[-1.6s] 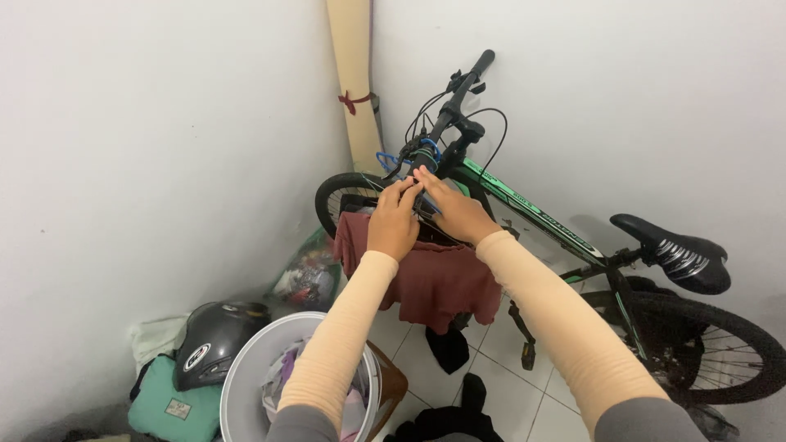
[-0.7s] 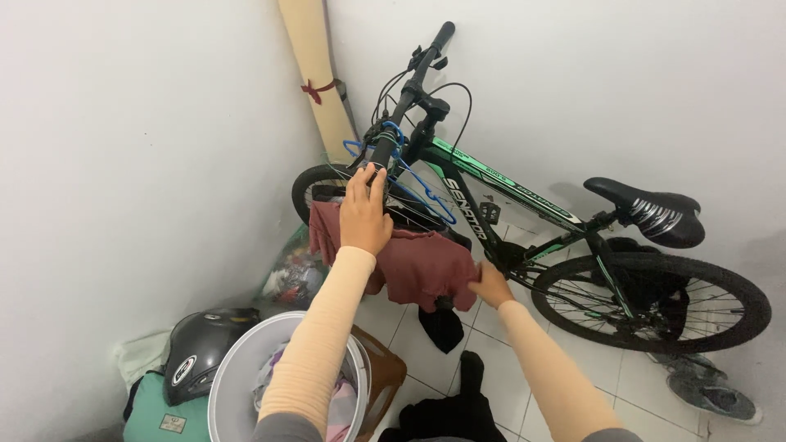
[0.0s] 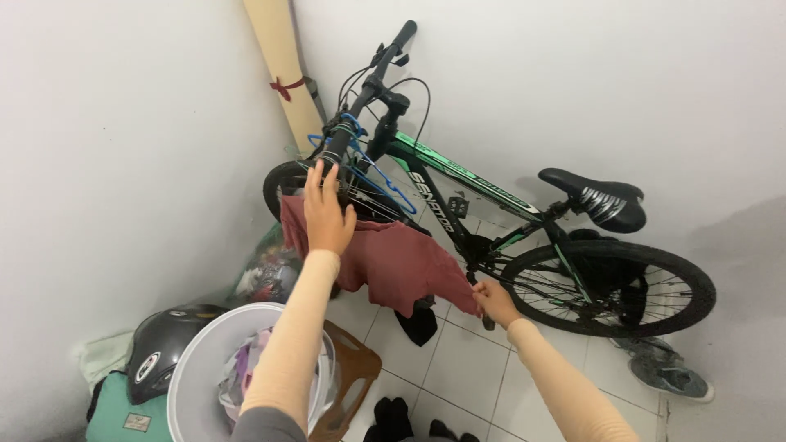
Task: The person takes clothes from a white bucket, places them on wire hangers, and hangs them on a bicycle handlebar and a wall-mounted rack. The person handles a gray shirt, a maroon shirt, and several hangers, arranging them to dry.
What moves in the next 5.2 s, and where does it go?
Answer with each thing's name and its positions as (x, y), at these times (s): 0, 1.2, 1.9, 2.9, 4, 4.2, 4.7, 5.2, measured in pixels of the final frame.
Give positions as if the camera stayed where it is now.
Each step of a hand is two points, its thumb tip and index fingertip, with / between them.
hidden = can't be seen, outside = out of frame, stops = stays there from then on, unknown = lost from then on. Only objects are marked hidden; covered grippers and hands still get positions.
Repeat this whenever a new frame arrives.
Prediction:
maroon shirt: (387, 260) (408, 264) (388, 254) (387, 242) stops
white bucket of clothes: (246, 374) (246, 374) (246, 374) (294, 350) (282, 346) (282, 349) (277, 371) (272, 404)
left hand: (349, 210)/(336, 167) (435, 294)/(434, 302) (404, 311)/(401, 301) (253, 396)/(222, 386) (249, 360)/(234, 340) (252, 362)/(236, 343) (246, 374)/(231, 353) (311, 357)/(293, 323)
right hand: (475, 296)/(473, 294) (487, 239)/(491, 249) (480, 280)/(477, 261) (333, 333)/(321, 306) (311, 318)/(304, 279) (313, 318)/(306, 280) (327, 357)/(302, 330) (404, 359)/(388, 323)

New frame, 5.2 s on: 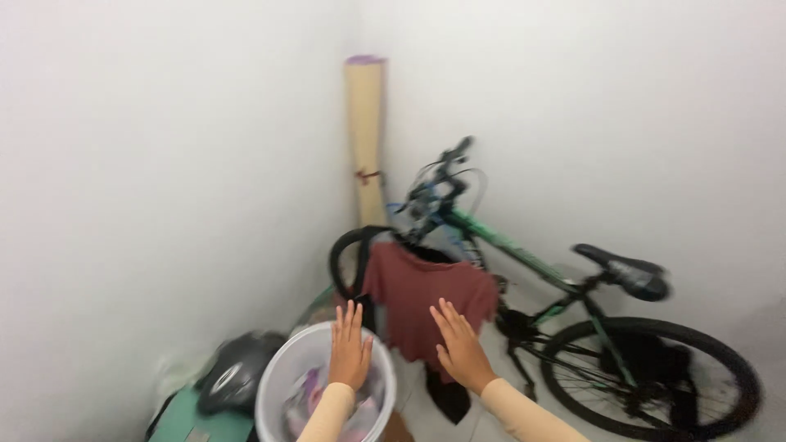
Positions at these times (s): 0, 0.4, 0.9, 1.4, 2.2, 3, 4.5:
left hand: (368, 336)/(359, 307) (487, 330)/(482, 296) (618, 331)/(628, 303) (689, 370)/(713, 346) outside outside outside
right hand: (441, 344)/(432, 310) (558, 363)/(558, 324) (663, 383)/(682, 348) (710, 421)/(761, 395) outside outside unknown

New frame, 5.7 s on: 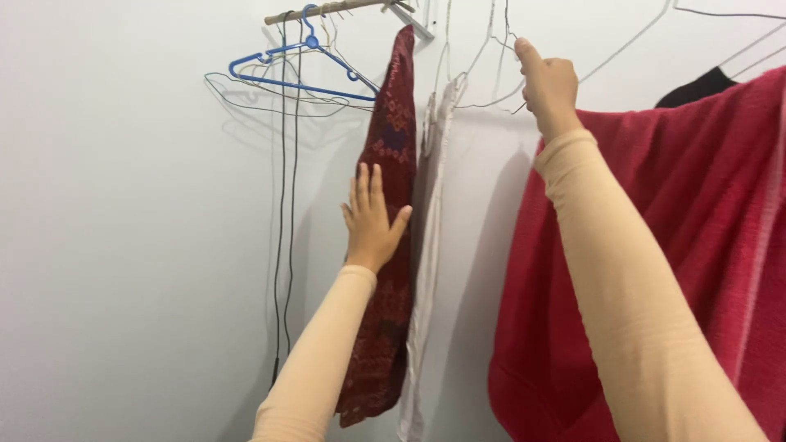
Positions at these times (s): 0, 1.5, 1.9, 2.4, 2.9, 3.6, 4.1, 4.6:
pair of dark wire hangers: (497, 76) (456, 134) (295, 259) (197, 360) (168, 356) (162, 287) (184, 253) (180, 247)
bunch of blue plastic and colored wire hangers: (301, 76) (301, 76) (301, 76) (301, 76) (301, 76) (301, 76) (301, 76) (329, 77)
left hand: (409, 207)/(375, 167) (404, 217)/(352, 181) (289, 220)/(242, 200) (154, 240)/(170, 263) (147, 241)/(151, 222) (175, 220)/(191, 190) (209, 178)/(221, 184) (213, 171)/(222, 168)
right hand: (521, 39)/(520, 76) (460, 187)/(467, 187) (376, 287)/(383, 285) (274, 365)/(276, 386) (257, 207)/(260, 187) (287, 116)/(290, 95) (311, 70)/(317, 51) (328, 44)/(333, 62)

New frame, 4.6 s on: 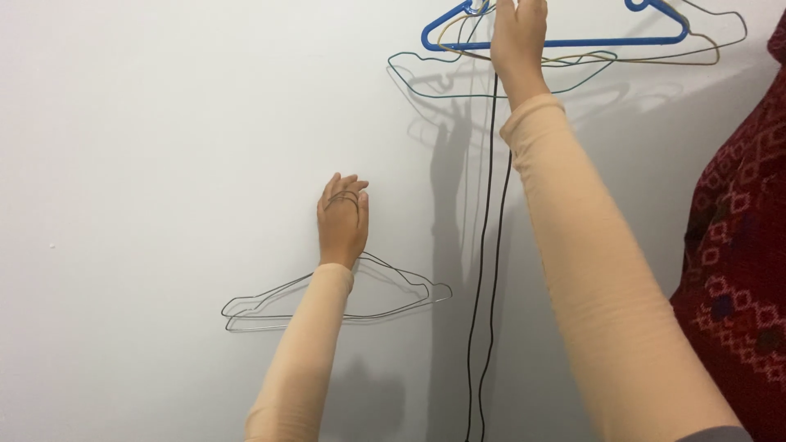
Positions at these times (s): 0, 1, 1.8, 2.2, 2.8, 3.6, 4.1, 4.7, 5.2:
pair of dark wire hangers: (338, 295) (338, 315) (319, 318) (323, 304) (329, 301) (324, 305) (316, 300) (230, 434) outside
bunch of blue plastic and colored wire hangers: (555, 27) (523, 61) (509, 75) (519, 79) (521, 83) (489, 89) (490, 101) (382, 207) outside
left hand: (361, 194)/(369, 186) (374, 218)/(381, 201) (355, 224)/(364, 208) (359, 214)/(371, 198) (362, 209)/(373, 194) (360, 214)/(371, 199) (355, 210)/(372, 194) (244, 299)/(251, 280) (319, 397)/(284, 360)
right hand: outside/(512, 8) outside (481, 56)/(475, 48) (501, 55)/(481, 49) (451, 77)/(461, 96) (451, 75)/(465, 92) (434, 116)/(448, 125) (333, 271)/(347, 271) outside

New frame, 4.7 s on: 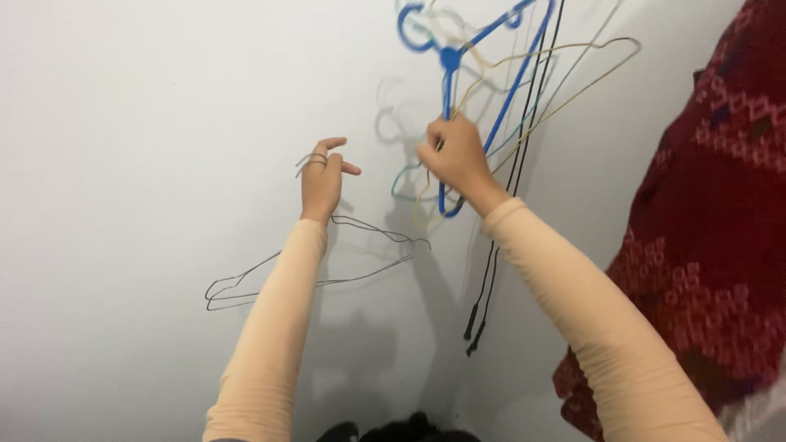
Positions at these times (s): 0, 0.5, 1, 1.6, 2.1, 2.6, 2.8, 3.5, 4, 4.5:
pair of dark wire hangers: (319, 260) (297, 374) outside outside outside outside outside outside outside outside
bunch of blue plastic and colored wire hangers: (489, 92) (383, 325) outside outside outside outside outside outside outside outside
left hand: (340, 159)/(348, 144) (393, 251)/(367, 217) outside outside outside outside outside outside outside outside
right hand: (422, 151)/(435, 154) (369, 353)/(378, 359) outside outside outside outside outside outside outside outside

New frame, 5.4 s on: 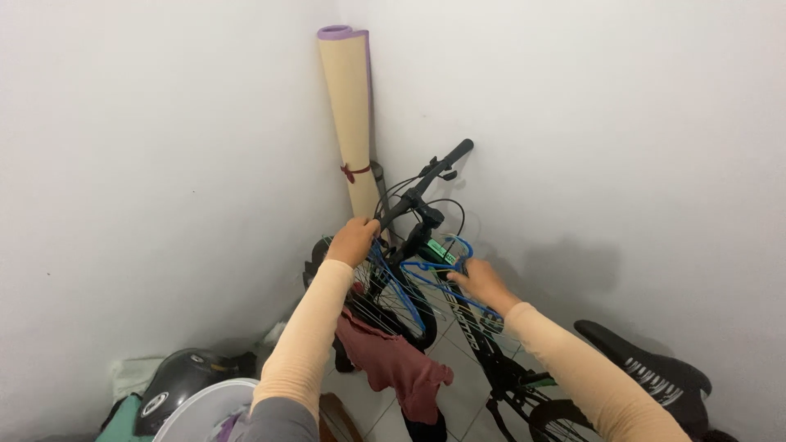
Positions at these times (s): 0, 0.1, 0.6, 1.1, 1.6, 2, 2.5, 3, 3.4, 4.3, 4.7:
pair of dark wire hangers: (452, 292) (450, 291) (405, 285) (367, 282) (358, 281) (362, 280) (364, 280) (356, 293) (356, 293) hidden hidden
bunch of blue plastic and colored wire hangers: (452, 282) (450, 282) (405, 275) (368, 273) (359, 272) (363, 271) (368, 272) (362, 286) (362, 286) hidden hidden
left hand: (371, 238)/(373, 238) (370, 240)/(371, 240) (362, 246)/(364, 246) (362, 250)/(357, 247) (353, 238)/(350, 226) (370, 243)/(351, 230) (368, 243)/(354, 237) (367, 247)/(349, 243) (361, 247)/(333, 228) outside outside
right hand: (447, 273)/(465, 282) (446, 276)/(463, 281) (415, 278)/(429, 282) (384, 266)/(395, 274) (367, 264)/(378, 273) (368, 255)/(375, 262) (368, 237)/(358, 228) (386, 263)/(370, 240) (452, 343)/(448, 324) outside unknown

